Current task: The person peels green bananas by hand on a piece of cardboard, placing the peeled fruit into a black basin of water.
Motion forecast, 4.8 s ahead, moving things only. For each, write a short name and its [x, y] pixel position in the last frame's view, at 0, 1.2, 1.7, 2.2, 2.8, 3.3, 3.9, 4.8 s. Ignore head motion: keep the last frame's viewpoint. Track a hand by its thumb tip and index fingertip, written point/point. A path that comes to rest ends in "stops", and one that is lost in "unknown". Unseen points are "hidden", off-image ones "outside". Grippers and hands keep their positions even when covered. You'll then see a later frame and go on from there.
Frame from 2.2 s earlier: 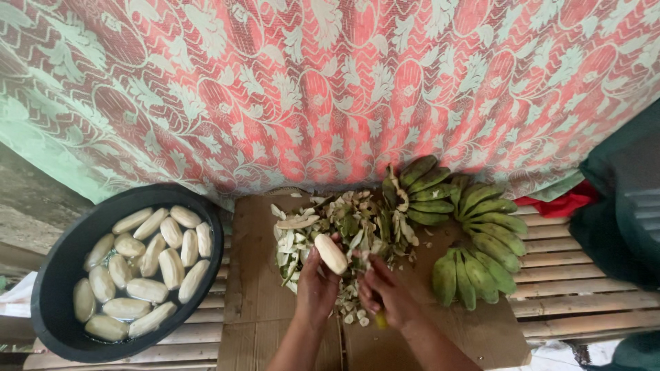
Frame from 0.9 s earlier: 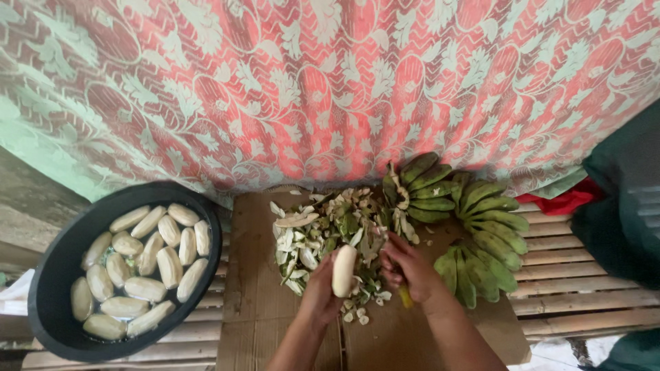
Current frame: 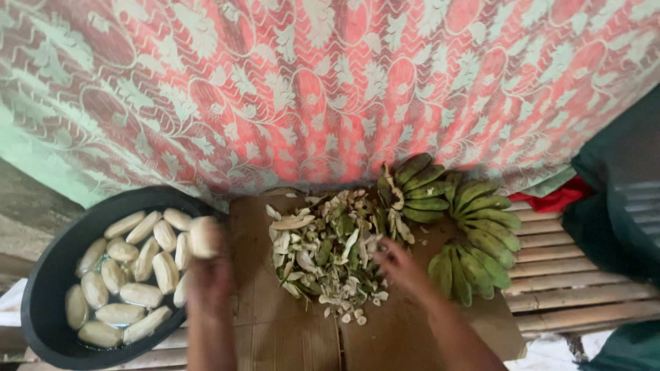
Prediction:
peeled pale banana: [205, 237] [152, 257] stops
yellow-handled knife: hidden hidden [391, 259] [390, 251] [372, 262] [369, 257] [367, 265] [372, 255]
small bunch of green bananas: [415, 191] [419, 178] [401, 207] [402, 210] [402, 216] stops
single banana: hidden [396, 175] [378, 204] [375, 213] [335, 239] [335, 235] [332, 241] [340, 247]
left hand: [188, 240]/[197, 224] [392, 191]/[391, 160] [386, 215]/[368, 199] [383, 224]/[366, 206] [333, 222]/[342, 217] [333, 233]/[326, 219] [338, 244]/[332, 234] [343, 265]/[337, 231]
right hand: [377, 257]/[376, 243] [429, 225]/[440, 210] [397, 222]/[379, 235] [392, 215]/[381, 230] [359, 243]/[352, 230] [364, 234]/[359, 238] [358, 238]/[354, 240] [370, 232]/[368, 239]

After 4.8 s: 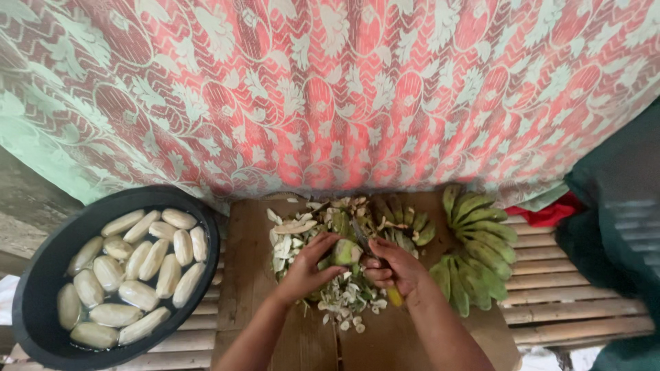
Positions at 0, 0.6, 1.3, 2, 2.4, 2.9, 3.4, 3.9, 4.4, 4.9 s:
yellow-handled knife: [375, 263] [362, 252] [347, 239] [357, 255] [381, 247] [357, 271] [354, 270] [358, 274] [357, 276] [368, 271]
single banana: [344, 254] [315, 218] [324, 227] [327, 235] [317, 233] [326, 229] [325, 227] [333, 228] [329, 232] [337, 227]
left hand: [346, 272]/[341, 238] [299, 219]/[303, 217] [307, 227]/[318, 225] [321, 240]/[319, 232] [299, 228]/[320, 214] [306, 226]/[317, 213] [314, 228]/[309, 216] [323, 231]/[321, 217] [324, 236]/[313, 217] [334, 236]/[327, 210]
right hand: [374, 240]/[371, 247] [359, 229]/[383, 210] [342, 244]/[353, 217] [352, 238]/[354, 225] [380, 224]/[374, 230] [346, 260]/[346, 235] [348, 250]/[347, 235] [351, 250]/[347, 236] [353, 248]/[346, 236] [364, 241]/[356, 233]

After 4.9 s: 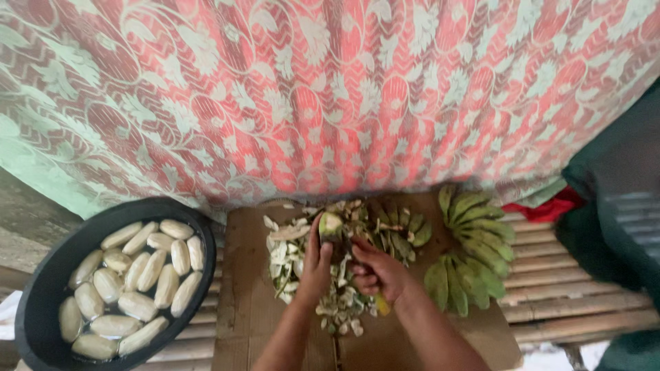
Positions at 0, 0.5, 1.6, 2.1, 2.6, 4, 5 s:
yellow-handled knife: [363, 274] [367, 268] [368, 264] [367, 270] [364, 269] [362, 276] [380, 250]
single banana: [330, 232] [334, 237] [333, 240] [337, 236] [322, 233] [327, 230] [317, 218]
left hand: [327, 240]/[320, 215] [323, 231]/[325, 224] [321, 242]/[323, 223] [333, 244]/[329, 219] [310, 229]/[317, 217] [325, 233]/[309, 219] [306, 226]/[307, 210]
right hand: [358, 245]/[350, 237] [358, 244]/[354, 231] [360, 243]/[350, 232] [360, 236]/[351, 228] [354, 246]/[350, 240] [346, 252]/[343, 244] [367, 232]/[376, 220]

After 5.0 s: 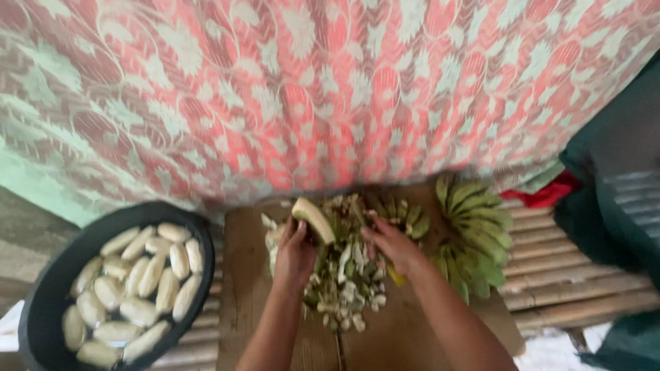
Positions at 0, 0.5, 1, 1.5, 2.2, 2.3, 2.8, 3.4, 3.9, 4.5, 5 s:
yellow-handled knife: [379, 249] [352, 268] [366, 276] [370, 277] [373, 285] [373, 283] [383, 290] [372, 276] [384, 247] [359, 271] [364, 279]
single banana: [315, 221] [326, 232] [332, 238] [337, 237] [336, 252] [337, 250] [331, 243] [343, 245] [317, 231] [327, 235] [331, 243]
left hand: [303, 229]/[304, 212] [319, 233]/[317, 219] [327, 238]/[325, 228] [333, 236]/[336, 224] [329, 245]/[335, 232] [331, 244]/[336, 234] [332, 243]/[324, 223] [346, 256]/[339, 233] [303, 233]/[312, 215] [322, 238]/[323, 219] [329, 246]/[323, 227]
right hand: [365, 232]/[374, 219] [345, 264]/[353, 240] [358, 253]/[355, 241] [359, 258]/[360, 241] [362, 258]/[355, 245] [360, 260]/[357, 245] [365, 269]/[368, 247] [361, 245]/[357, 236] [371, 230]/[379, 215] [344, 262]/[347, 236] [350, 255]/[346, 239]

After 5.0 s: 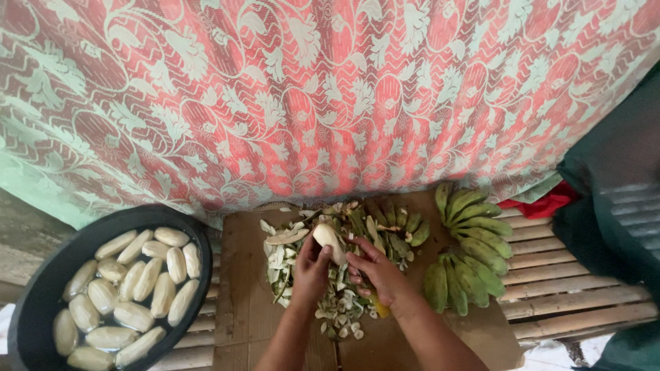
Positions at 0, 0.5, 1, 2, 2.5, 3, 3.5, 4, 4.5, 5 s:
yellow-handled knife: [363, 278] [366, 277] [369, 273] [393, 254] [350, 260] [359, 261] [367, 276] [373, 281] [370, 281] [380, 282]
left hand: [328, 245]/[322, 226] [336, 244]/[335, 230] [342, 247]/[335, 233] [321, 246]/[326, 227] [313, 230]/[321, 226] [314, 230]/[323, 227] [324, 236]/[324, 226] [326, 242]/[326, 222] [345, 252]/[331, 232] [339, 250]/[339, 233]
right hand: [350, 254]/[345, 238] [352, 258]/[351, 237] [355, 250]/[350, 237] [383, 227]/[374, 217] [342, 264]/[347, 233] [351, 260]/[351, 237] [353, 261]/[353, 237] [361, 262]/[350, 246] [360, 257]/[357, 246] [367, 254]/[359, 246]

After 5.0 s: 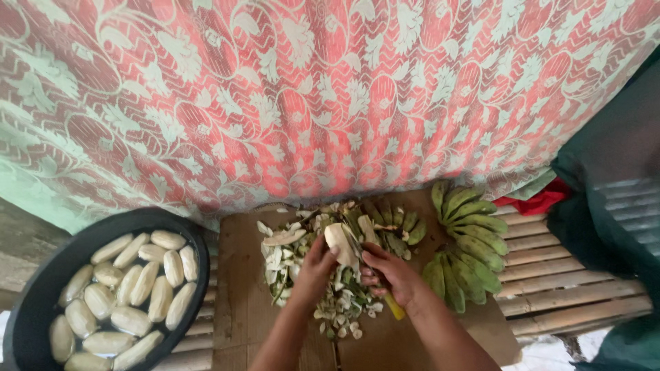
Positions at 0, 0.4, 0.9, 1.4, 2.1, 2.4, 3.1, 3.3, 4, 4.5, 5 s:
yellow-handled knife: [377, 281] [386, 267] [365, 259] [366, 273] [368, 279] [374, 284] [366, 284] [376, 284] [375, 287] [371, 279] [373, 286]
single banana: [339, 244] [335, 249] [318, 229] [324, 233] [328, 235] [331, 240] [330, 243] [336, 245] stops
left hand: [337, 250]/[337, 232] [333, 249]/[339, 240] [312, 234]/[318, 231] [320, 237]/[327, 232] [330, 244]/[328, 229] [328, 244]/[329, 230] [341, 250]/[335, 238] [343, 252]/[338, 240] [353, 259]/[343, 242] [351, 259]/[339, 239] [346, 254]/[339, 237]
right hand: [365, 254]/[357, 245] [377, 246]/[370, 233] [352, 257]/[358, 231] [353, 259]/[348, 237] [354, 261]/[351, 240] [359, 264]/[352, 247] [354, 259]/[351, 244] [362, 258]/[355, 246] [362, 263]/[362, 240] [361, 250]/[353, 241] [360, 257]/[352, 242]

